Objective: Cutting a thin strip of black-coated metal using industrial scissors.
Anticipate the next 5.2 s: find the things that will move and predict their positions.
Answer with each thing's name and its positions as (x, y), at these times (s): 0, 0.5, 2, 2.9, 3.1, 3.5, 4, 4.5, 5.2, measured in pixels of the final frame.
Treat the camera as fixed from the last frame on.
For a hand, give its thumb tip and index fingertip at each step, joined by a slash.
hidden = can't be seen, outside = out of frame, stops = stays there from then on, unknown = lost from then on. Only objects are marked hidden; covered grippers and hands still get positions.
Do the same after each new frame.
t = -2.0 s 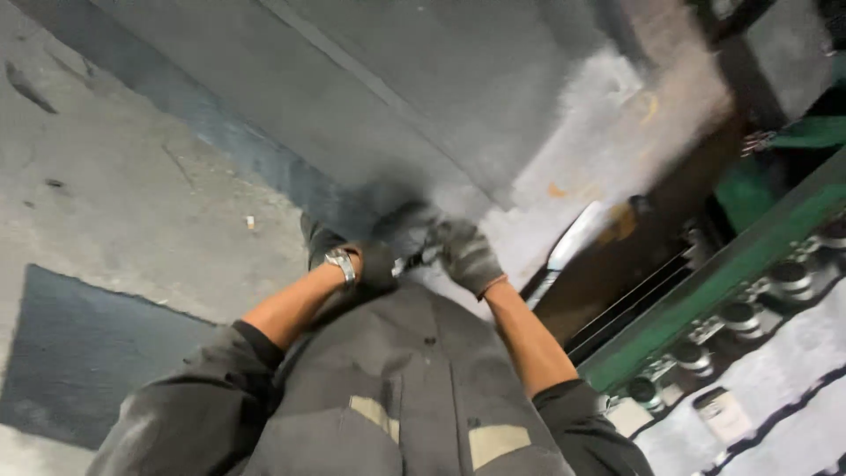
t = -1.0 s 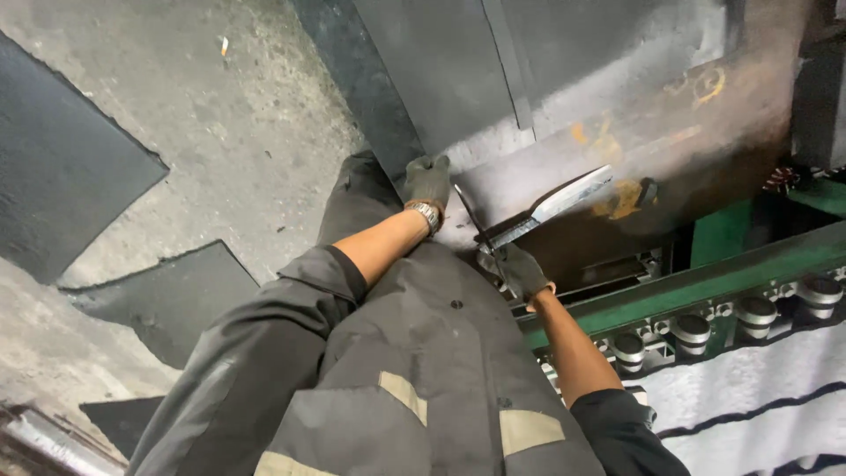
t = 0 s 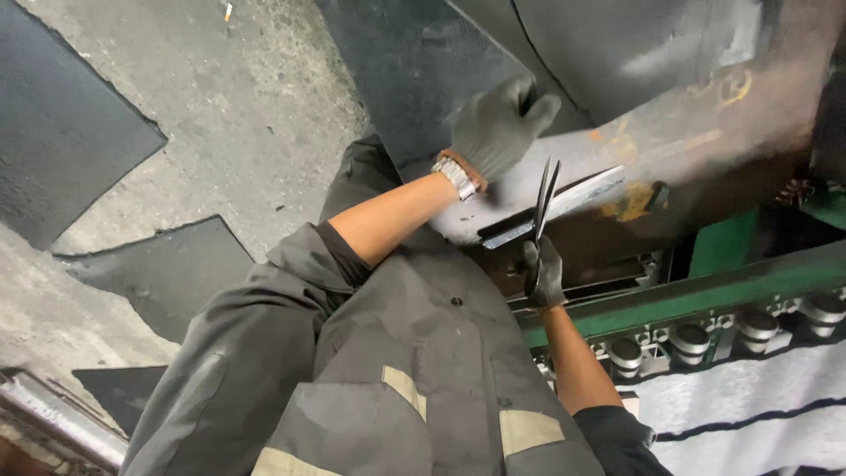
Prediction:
large metal scissors: (541, 222) (542, 229) (474, 202) (470, 199) (471, 201) (467, 181) (463, 179) (462, 182) (450, 150)
large dark grey sheet: (608, 56) outside (557, 79) (557, 75) (556, 80) (568, 91) (566, 85) (560, 78) (566, 81)
left hand: (557, 103)/(524, 122) (599, 144)/(580, 153) (447, 158)/(448, 164) (444, 151)/(445, 159) (442, 148)/(443, 159) (453, 158)/(450, 166) (434, 132)/(433, 140) (427, 123)/(432, 128) (433, 133)/(436, 141)
right hand: (526, 240)/(522, 248) (534, 248)/(532, 254) (467, 221)/(483, 232) (465, 226)/(482, 233) (459, 223)/(481, 234) (456, 199)/(471, 216) (453, 202)/(466, 211) (453, 205)/(466, 214) (458, 186)/(452, 186)

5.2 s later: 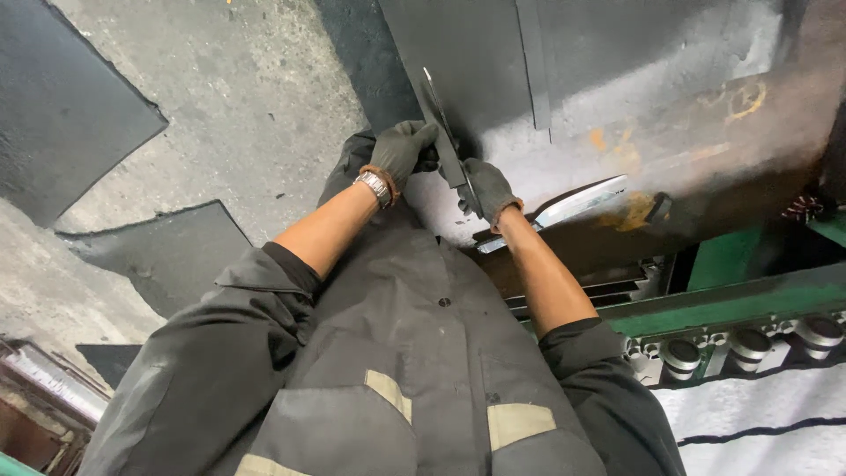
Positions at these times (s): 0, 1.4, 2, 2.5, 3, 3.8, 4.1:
large metal scissors: (452, 143) (447, 135) (450, 147) (462, 136) (471, 167) (460, 139) (461, 142)
large dark grey sheet: (568, 71) (573, 71) (580, 81) (594, 68) (614, 86) (609, 103) (608, 100)
thin dark strip: (448, 159) (444, 171) (444, 164) (457, 166) (461, 177) (454, 187) (452, 187)
left hand: (434, 125)/(437, 133) (421, 97)/(418, 101) (419, 81)/(422, 87) (447, 115)/(450, 124) (444, 109)/(443, 112) (449, 129)/(445, 141) (439, 105)/(434, 109)
right hand: (460, 179)/(454, 179) (460, 154)/(455, 165) (457, 171)/(462, 170) (474, 158)/(472, 159) (473, 188)/(479, 183) (464, 161)/(474, 166) (457, 164)/(472, 174)

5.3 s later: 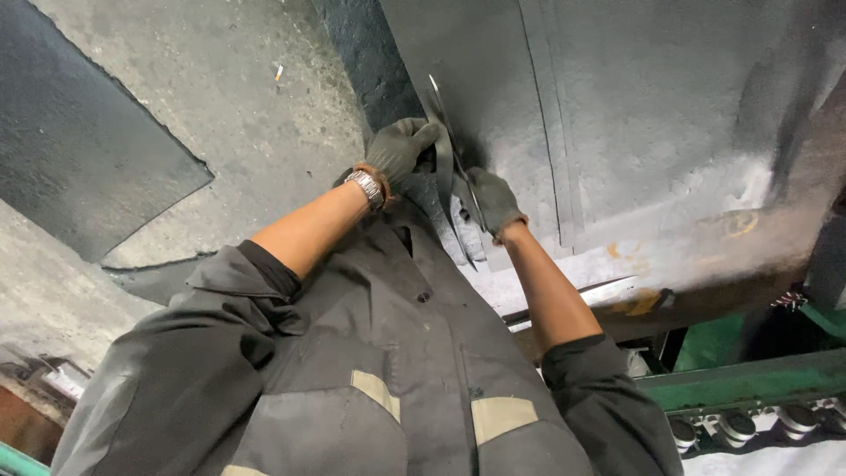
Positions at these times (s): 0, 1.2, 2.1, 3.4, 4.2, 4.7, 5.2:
large metal scissors: (457, 156) (453, 144) (442, 129) (460, 144) (454, 114) (447, 122) (452, 130)
large dark grey sheet: (595, 122) (596, 123) (598, 119) (614, 119) (617, 119) (612, 123) (610, 121)
thin dark strip: (446, 198) (445, 188) (442, 186) (467, 196) (470, 196) (460, 193) (461, 198)
left hand: (435, 124)/(442, 135) (420, 90)/(425, 95) (407, 62)/(401, 65) (420, 69)/(423, 73) (434, 88)/(434, 96) (410, 49)/(403, 50) (415, 55)/(411, 57)
right hand: (451, 178)/(465, 192) (449, 169)/(461, 177) (445, 155)/(452, 155) (464, 164)/(471, 166) (455, 143)/(460, 140) (450, 148)/(456, 148) (454, 146)/(458, 159)

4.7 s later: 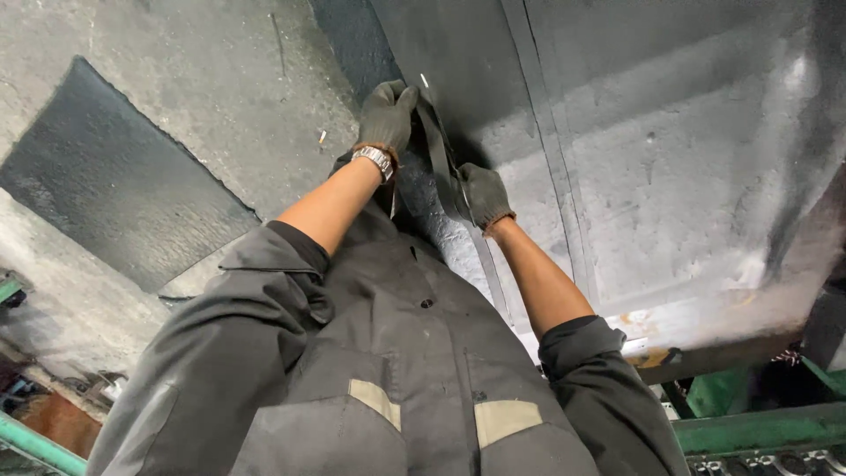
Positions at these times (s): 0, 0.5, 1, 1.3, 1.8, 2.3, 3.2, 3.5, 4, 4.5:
large metal scissors: (449, 153) (453, 160) (443, 124) (441, 132) (443, 132) (445, 130) (448, 145) (440, 133) (440, 129) (435, 104)
large dark grey sheet: (608, 152) (606, 150) (602, 143) (598, 145) (604, 141) (607, 155) (628, 159) (624, 157) stops
thin dark strip: (463, 221) (463, 226) (464, 211) (465, 213) (466, 214) (472, 230) (473, 228) (468, 220) (468, 216) (467, 198)
left hand: (412, 88)/(407, 89) (416, 94)/(414, 95) (416, 92)/(413, 95) (401, 68)/(396, 69) (406, 69)/(409, 76) (422, 97)/(418, 103) (426, 119)/(426, 128) (424, 110)/(420, 123) (405, 71)/(401, 80) (409, 70)/(417, 76)
right hand: (453, 177)/(459, 177) (456, 176)/(461, 188) (444, 147)/(455, 151) (442, 153)/(453, 155) (437, 151)/(455, 166) (455, 150)/(461, 162) (453, 163)/(458, 177) (447, 151)/(458, 161) (444, 153)/(455, 156) (451, 128)/(453, 139)

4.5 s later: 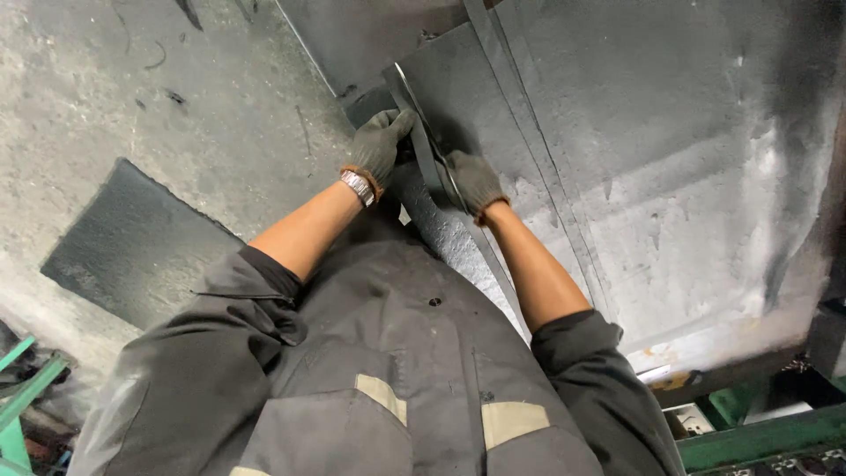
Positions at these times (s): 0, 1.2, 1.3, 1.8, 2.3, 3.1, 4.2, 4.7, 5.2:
large metal scissors: (432, 140) (433, 128) (435, 127) (435, 127) (435, 127) (387, 80) (421, 209) (448, 212) (495, 259)
thin dark strip: (467, 222) (423, 170) (422, 172) (422, 191) (454, 172) hidden hidden hidden hidden
left hand: (408, 113)/(415, 118) (399, 122)/(403, 125) (416, 144)/(416, 144) (395, 130)/(393, 122) outside (375, 85)/(379, 66) (421, 220)/(414, 207) (409, 200)/(408, 193) (438, 207)/(435, 210)
right hand: (449, 163)/(451, 173) (440, 175)/(466, 163) (441, 189)/(449, 166) (431, 280)/(435, 269) (529, 348)/(532, 343) (535, 274)/(553, 270) (432, 227)/(444, 203) (469, 236)/(499, 226) (487, 277)/(519, 281)

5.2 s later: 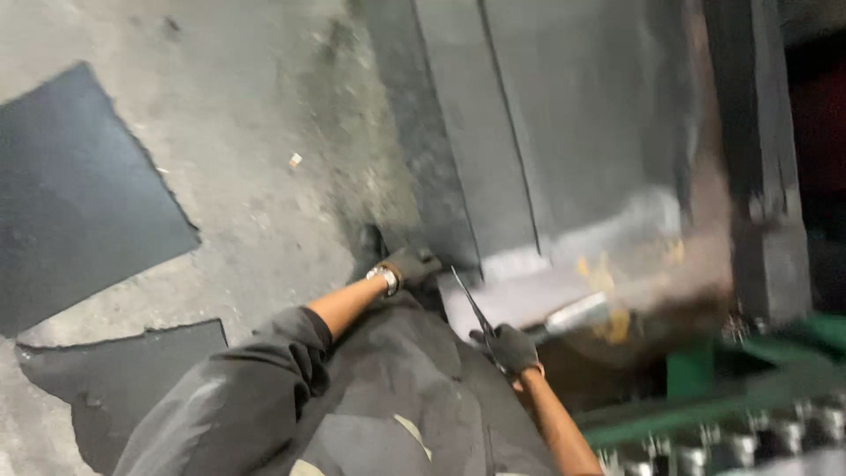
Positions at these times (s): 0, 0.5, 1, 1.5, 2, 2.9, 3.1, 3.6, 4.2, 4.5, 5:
large metal scissors: (481, 317) (468, 326) (467, 286) (464, 276) (466, 276) (463, 282) (463, 269) (462, 257) (458, 258) (458, 262) (458, 239)
large dark grey sheet: (555, 126) (526, 176) (531, 196) (529, 200) (531, 201) (531, 203) (534, 204) (533, 200) (534, 200) (535, 200) (543, 208)
left hand: (441, 263)/(434, 262) (449, 250)/(445, 258) (445, 238)/(446, 246) (445, 241)/(446, 249) (447, 243)/(449, 244) (443, 231)/(445, 236) (444, 231)/(448, 237) (447, 233)/(448, 242) (438, 218)/(422, 202) (438, 220)/(423, 202) (443, 224)/(428, 209)
right hand: (473, 334)/(497, 340) (467, 340)/(476, 350) (462, 306)/(462, 313) (462, 290)/(460, 301) (461, 288)/(460, 301) (454, 301)/(464, 315) (453, 288)/(462, 304) (451, 274)/(456, 287) (448, 279)/(455, 292) (450, 282)/(460, 290) (452, 263)/(453, 272)

